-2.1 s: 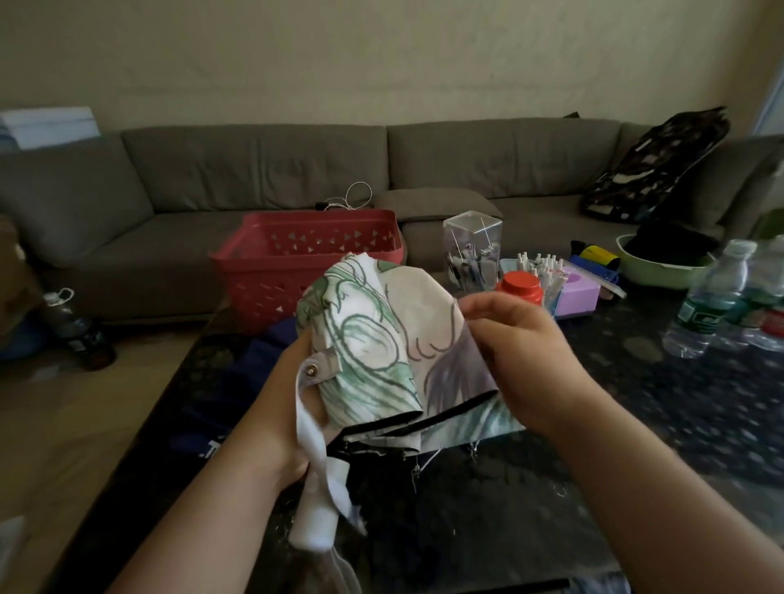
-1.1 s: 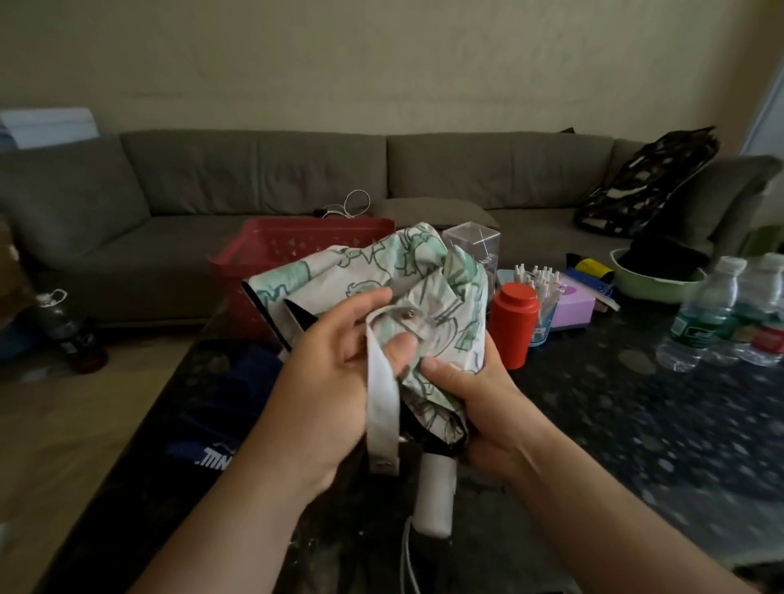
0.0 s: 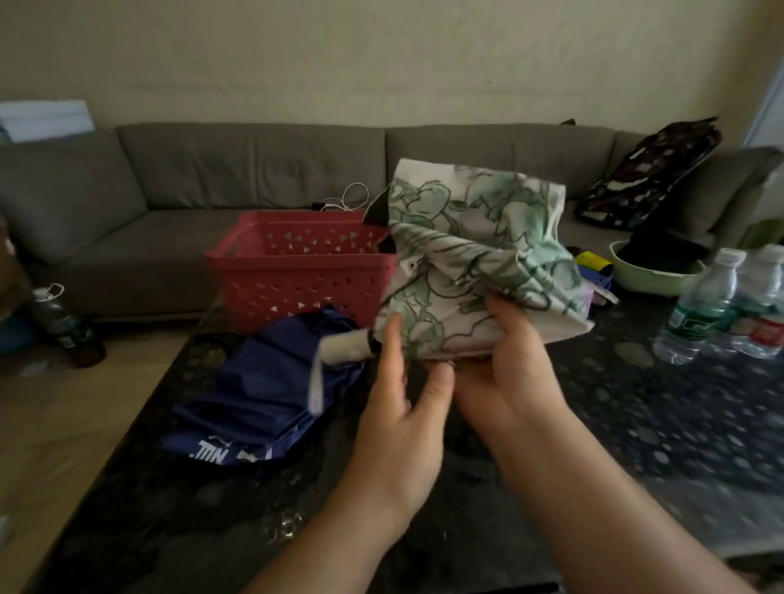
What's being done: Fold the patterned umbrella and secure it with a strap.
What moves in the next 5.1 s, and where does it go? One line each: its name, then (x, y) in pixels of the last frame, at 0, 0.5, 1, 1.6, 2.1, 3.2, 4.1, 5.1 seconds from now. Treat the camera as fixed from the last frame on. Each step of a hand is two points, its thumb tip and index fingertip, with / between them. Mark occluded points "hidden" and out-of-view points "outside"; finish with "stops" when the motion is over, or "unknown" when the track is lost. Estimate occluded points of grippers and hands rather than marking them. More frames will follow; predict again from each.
green and white patterned umbrella: (472, 269) (324, 306) (352, 335) (355, 372) (354, 339) (390, 394) (378, 418) (358, 392)
left hand: (448, 353)/(400, 301) (292, 308)/(263, 289) (317, 306)/(327, 292) (298, 335)/(314, 327) (297, 323)/(305, 306) (362, 372)/(358, 334) (382, 369)/(370, 329) (344, 344)/(312, 283)
right hand: (474, 282)/(458, 280) (355, 433)/(353, 423) (442, 357)/(420, 299) (437, 341)/(448, 341) (474, 333)/(481, 319) (454, 340)/(450, 314) (401, 389)/(405, 367) (412, 398)/(426, 382)

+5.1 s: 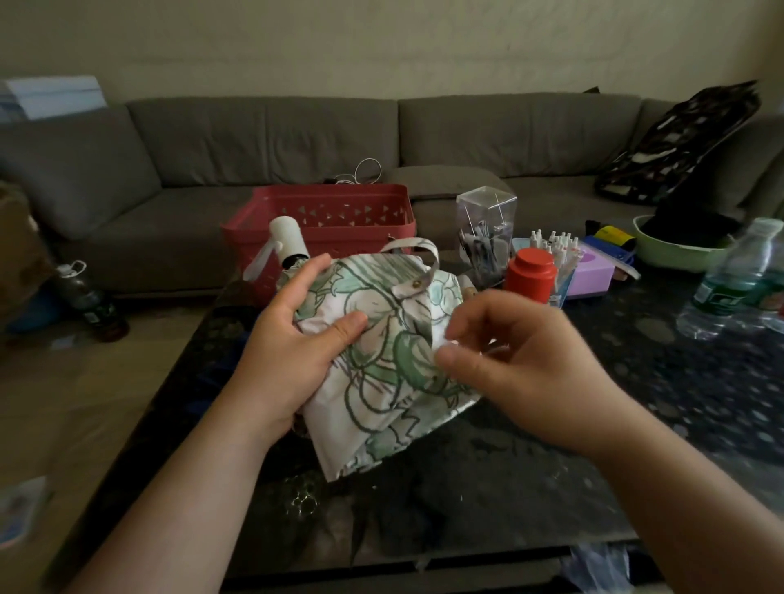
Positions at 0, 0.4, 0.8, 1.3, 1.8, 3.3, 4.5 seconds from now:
green and white patterned umbrella: (380, 355) (369, 357) (387, 368) (406, 393) (401, 408) (437, 491) (436, 500)
left hand: (364, 310)/(332, 249) (354, 308)/(316, 255) (373, 334)/(349, 258) (391, 370)/(383, 283) (394, 386)/(390, 290) (394, 544)/(428, 536) (401, 539)/(420, 556)
right hand: (435, 360)/(449, 344) (426, 369)/(426, 366) (461, 320)/(452, 298) (473, 341)/(456, 302) (479, 375)/(449, 364) (461, 427)/(462, 429) (480, 460)/(495, 476)

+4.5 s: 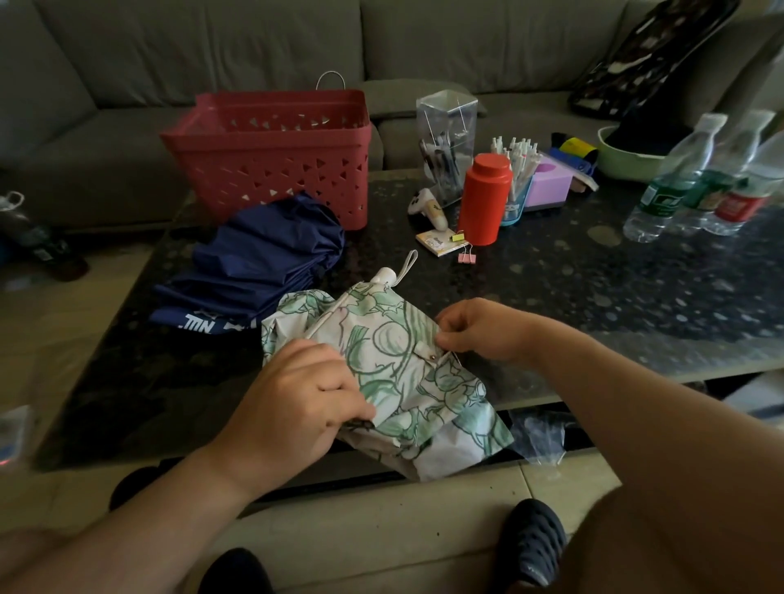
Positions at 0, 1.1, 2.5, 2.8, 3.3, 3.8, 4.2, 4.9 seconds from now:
left hand: (351, 398)/(368, 411) (345, 400)/(363, 387) (374, 412)/(373, 421) (403, 481)/(379, 442) (416, 440)/(378, 422) (429, 448)/(386, 414) (405, 457)/(395, 457) (407, 433)/(383, 415)
right hand: (430, 344)/(441, 355) (405, 318)/(417, 334) (480, 366)/(478, 383) (477, 365)/(478, 377) (481, 366)/(489, 378) (484, 358)/(481, 362) (483, 338)/(480, 346) (484, 361)/(479, 364)

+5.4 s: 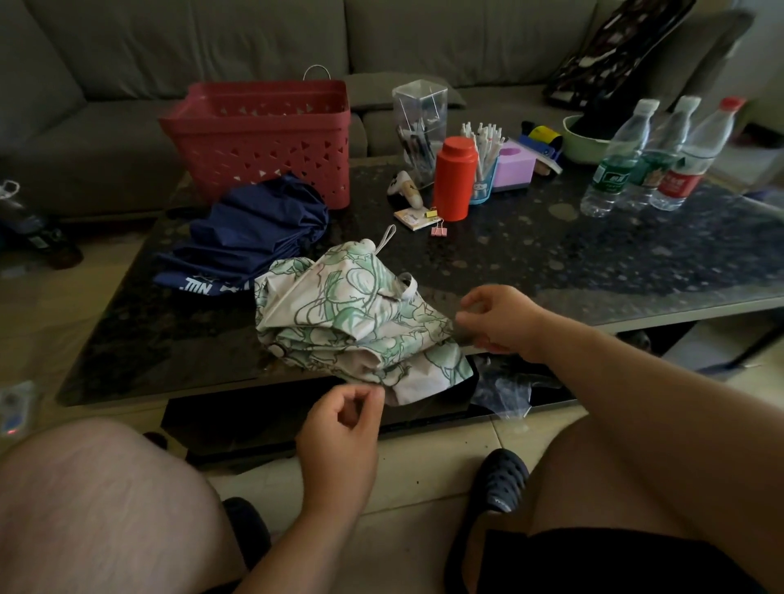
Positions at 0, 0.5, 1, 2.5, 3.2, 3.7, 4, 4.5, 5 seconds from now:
left hand: (377, 388)/(377, 397) (387, 383)/(369, 375) (399, 376)/(402, 393) (385, 390)/(382, 368) (430, 393)/(416, 396) (422, 396)/(418, 405) (380, 373)/(384, 405) (348, 368)/(367, 386) (370, 395)/(350, 391)
right hand: (456, 316)/(461, 313) (459, 357)/(462, 356) (455, 338)/(466, 341) (405, 397)/(406, 405) (459, 348)/(460, 352) (464, 349)/(468, 351) (453, 362)/(458, 367) (401, 409)/(407, 400) (426, 381)/(445, 382)

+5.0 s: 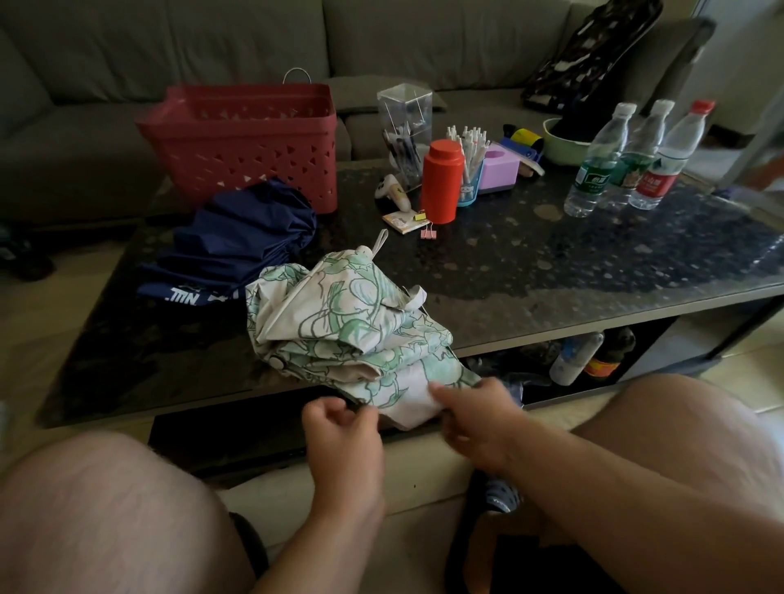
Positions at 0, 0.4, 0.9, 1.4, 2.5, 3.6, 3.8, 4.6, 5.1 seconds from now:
green and white patterned umbrella: (355, 328) (364, 331) (356, 342) (349, 286) (340, 135) (336, 194) (342, 197) (375, 257) (383, 284)
left hand: (369, 402)/(349, 400) (343, 248)/(334, 224) (357, 322)/(326, 289) (351, 256)/(334, 219) (366, 191)/(349, 134) (325, 201)/(293, 104) (330, 213)/(306, 123) (360, 254)/(367, 201) (375, 275)/(382, 226)
right hand: (424, 385)/(443, 385) (390, 282)/(383, 270) (375, 296)/(380, 295) (370, 249)/(361, 242) (320, 171)/(340, 132) (409, 119)/(402, 123) (392, 166)/(379, 153) (385, 193)/(386, 185) (347, 198)/(351, 183)

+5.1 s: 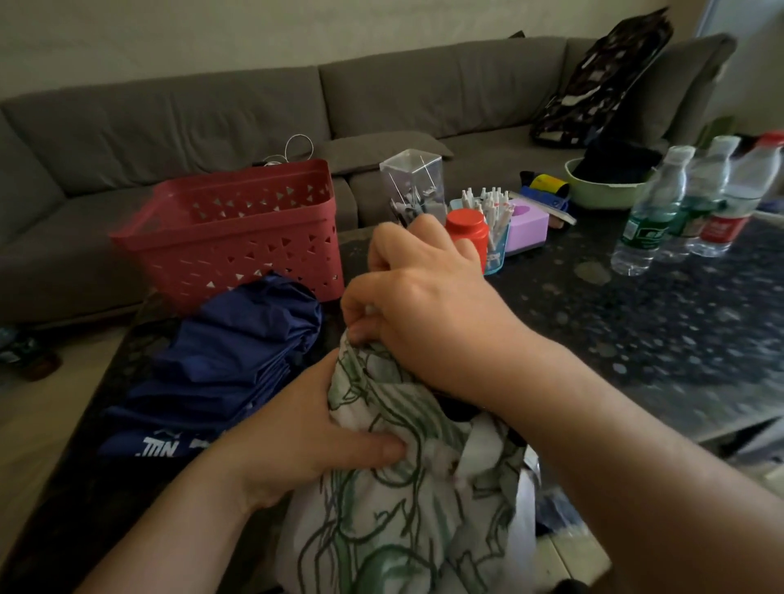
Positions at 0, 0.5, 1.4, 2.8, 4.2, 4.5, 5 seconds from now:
green and white patterned umbrella: (410, 472) (366, 388) (357, 391) (367, 405) (338, 387) (325, 377) (317, 394)
left hand: (397, 457)/(400, 362) (358, 392)/(321, 292) (344, 373)/(325, 275) (355, 407)/(324, 306) (344, 350)/(306, 299) (349, 332)/(299, 283) (316, 331)/(315, 311)
right hand: (349, 340)/(352, 319) (448, 288)/(446, 280) (369, 313)/(368, 302) (440, 322)/(433, 308) (403, 285)/(401, 275) (348, 375)/(349, 336) (375, 340)/(382, 330)

